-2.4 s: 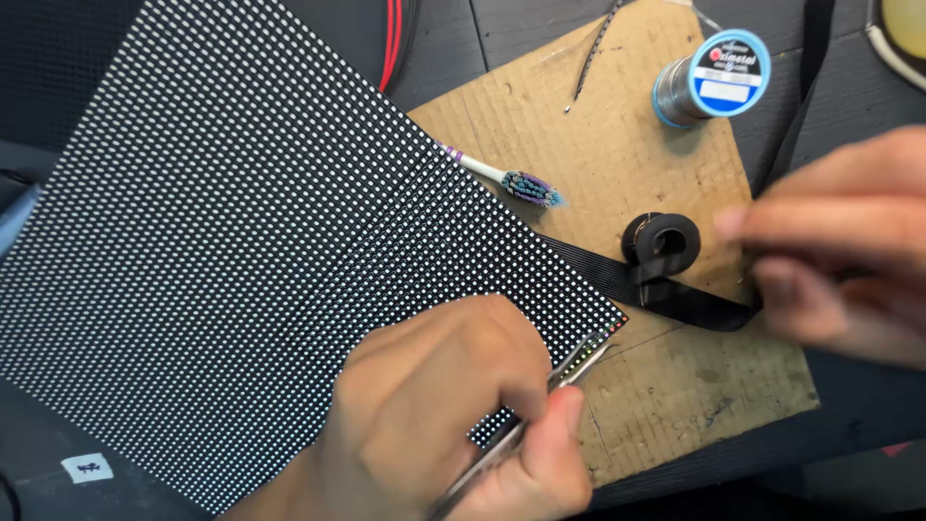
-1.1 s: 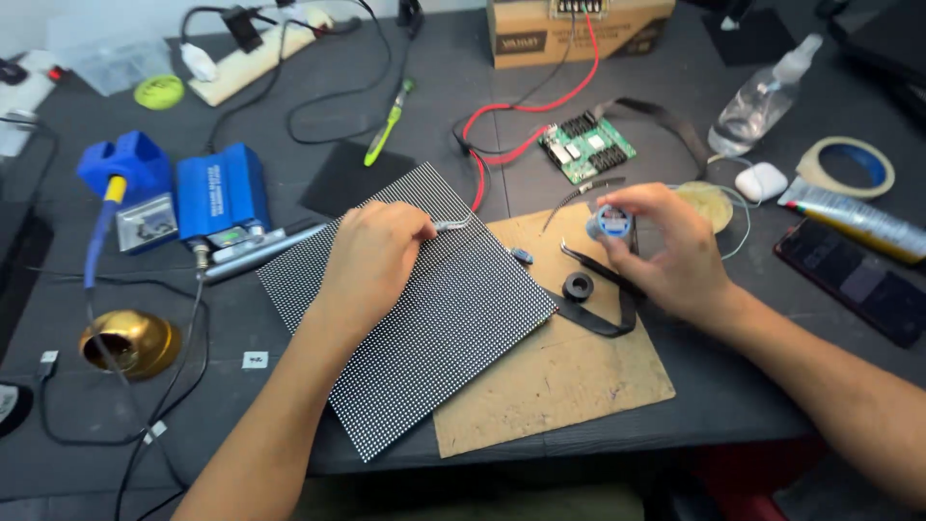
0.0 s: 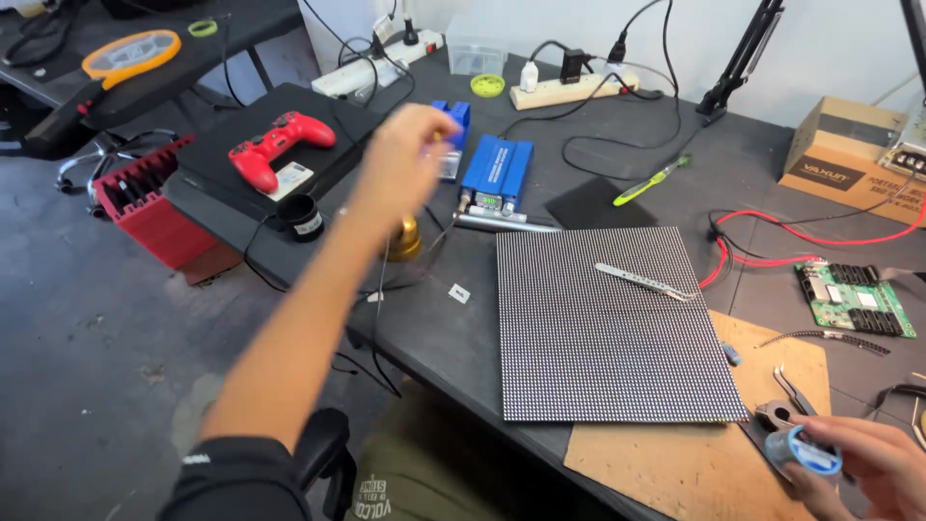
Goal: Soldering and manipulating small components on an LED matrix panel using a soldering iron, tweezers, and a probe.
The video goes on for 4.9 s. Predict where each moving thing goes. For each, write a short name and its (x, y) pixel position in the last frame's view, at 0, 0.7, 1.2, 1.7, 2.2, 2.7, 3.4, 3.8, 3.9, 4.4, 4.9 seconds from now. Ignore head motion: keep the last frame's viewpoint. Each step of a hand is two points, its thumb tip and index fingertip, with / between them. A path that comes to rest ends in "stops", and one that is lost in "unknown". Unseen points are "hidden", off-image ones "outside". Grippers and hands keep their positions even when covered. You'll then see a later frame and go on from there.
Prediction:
blue solder wire spool: (803, 453) (817, 433) (827, 418) (815, 411) (804, 417) stops
blue and yellow soldering iron: hidden (417, 125) (623, 236) (740, 293) (735, 359) (735, 366) stops
left hand: (439, 155)/(461, 143) (411, 137)/(434, 124) (604, 207)/(605, 201) (746, 281)/(741, 283) (722, 355)/(738, 365) (714, 370)/(734, 374) (717, 368)/(737, 375) stops

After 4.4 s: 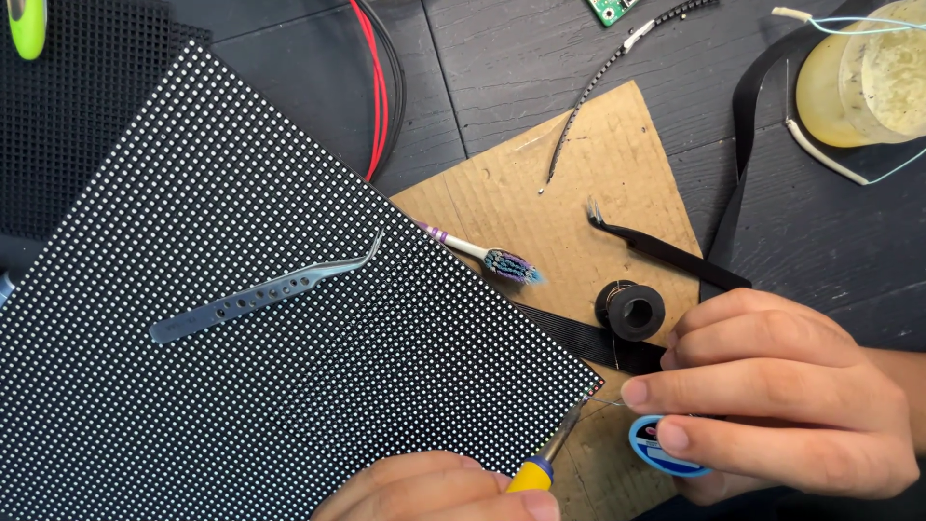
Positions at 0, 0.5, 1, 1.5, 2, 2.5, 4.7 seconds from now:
blue solder wire spool: (671, 443) (670, 441) (672, 442) (671, 444) (669, 445) (671, 450) (700, 462)
left hand: outside/(537, 497) outside/(541, 493) (513, 520)/(543, 496) (512, 518)/(537, 496) outside/(539, 496) outside/(542, 502) unknown

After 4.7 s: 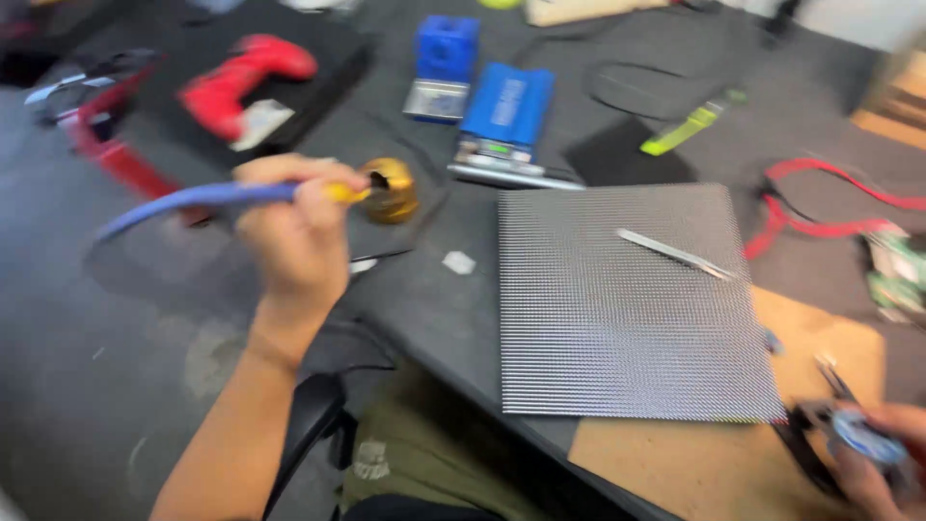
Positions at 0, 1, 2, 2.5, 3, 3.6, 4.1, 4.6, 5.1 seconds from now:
blue solder wire spool: (865, 441) (841, 417) (839, 414) (839, 415) stops
blue and yellow soldering iron: (311, 191) (783, 303) (715, 420) (767, 370) (766, 372) (705, 439) (751, 393) (770, 375) (779, 366)
left hand: (312, 180)/(347, 188) (784, 293)/(770, 313) (712, 424)/(730, 449) (749, 370)/(775, 382) (748, 374)/(773, 385) (709, 446)/(717, 465) (725, 400)/(764, 400) (749, 376)/(783, 384) (765, 365)/(792, 378)
right hand: (850, 456)/(863, 406) (827, 433)/(847, 402) (835, 429)/(843, 404) (838, 430)/(843, 405) stops

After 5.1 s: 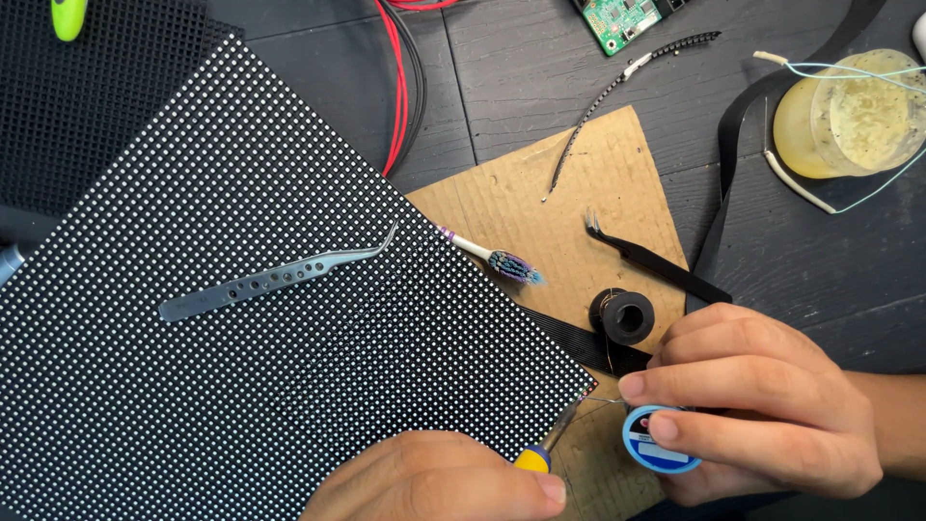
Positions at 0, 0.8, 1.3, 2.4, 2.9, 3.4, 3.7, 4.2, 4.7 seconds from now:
left hand: (508, 496)/(561, 482) (505, 519)/(554, 481) (518, 491)/(568, 485) (523, 498)/(571, 489) (537, 504)/(570, 493) (524, 491)/(573, 485) (514, 510)/(565, 485) (529, 483)/(574, 486) (535, 495)/(576, 486)

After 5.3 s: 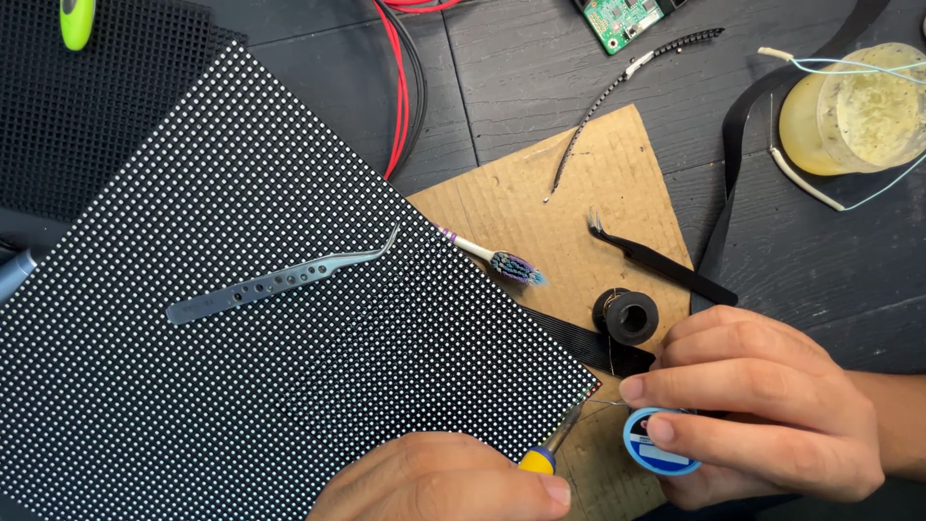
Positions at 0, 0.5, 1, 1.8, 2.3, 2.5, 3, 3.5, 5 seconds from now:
left hand: (525, 492)/(570, 490) (526, 503)/(566, 491) (520, 507)/(561, 493) (506, 497)/(564, 496) (510, 495)/(563, 481) outside/(551, 483) outside/(553, 487) (521, 494)/(565, 492) (512, 508)/(567, 500)

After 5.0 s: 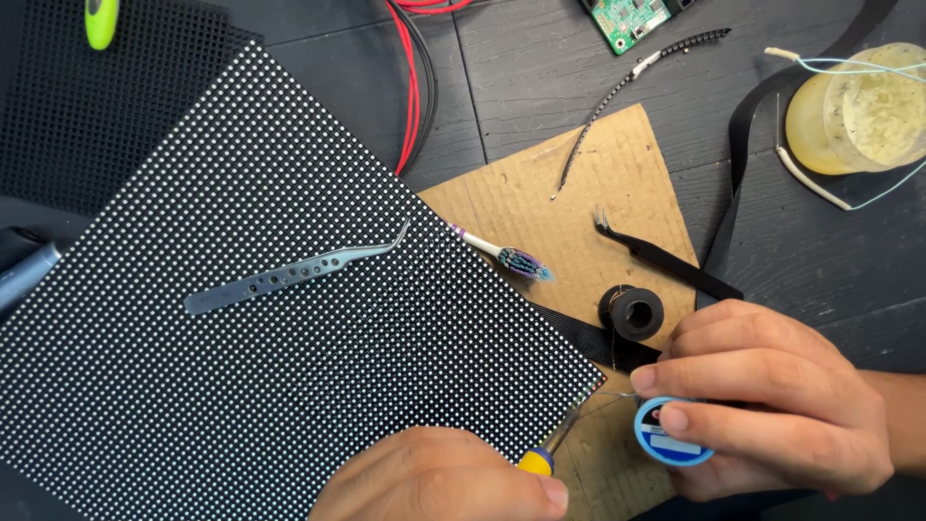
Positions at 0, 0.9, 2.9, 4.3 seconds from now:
blue solder wire spool: (673, 430) (751, 299) (687, 152) (687, 152)
blue and yellow soldering iron: (534, 465) hidden hidden outside
black curved tweezers: (668, 262) (668, 262) (763, 422) (707, 505)
right hand: (678, 464)/(667, 407) (776, 424)/(816, 399) outside/(832, 483) outside/(672, 488)

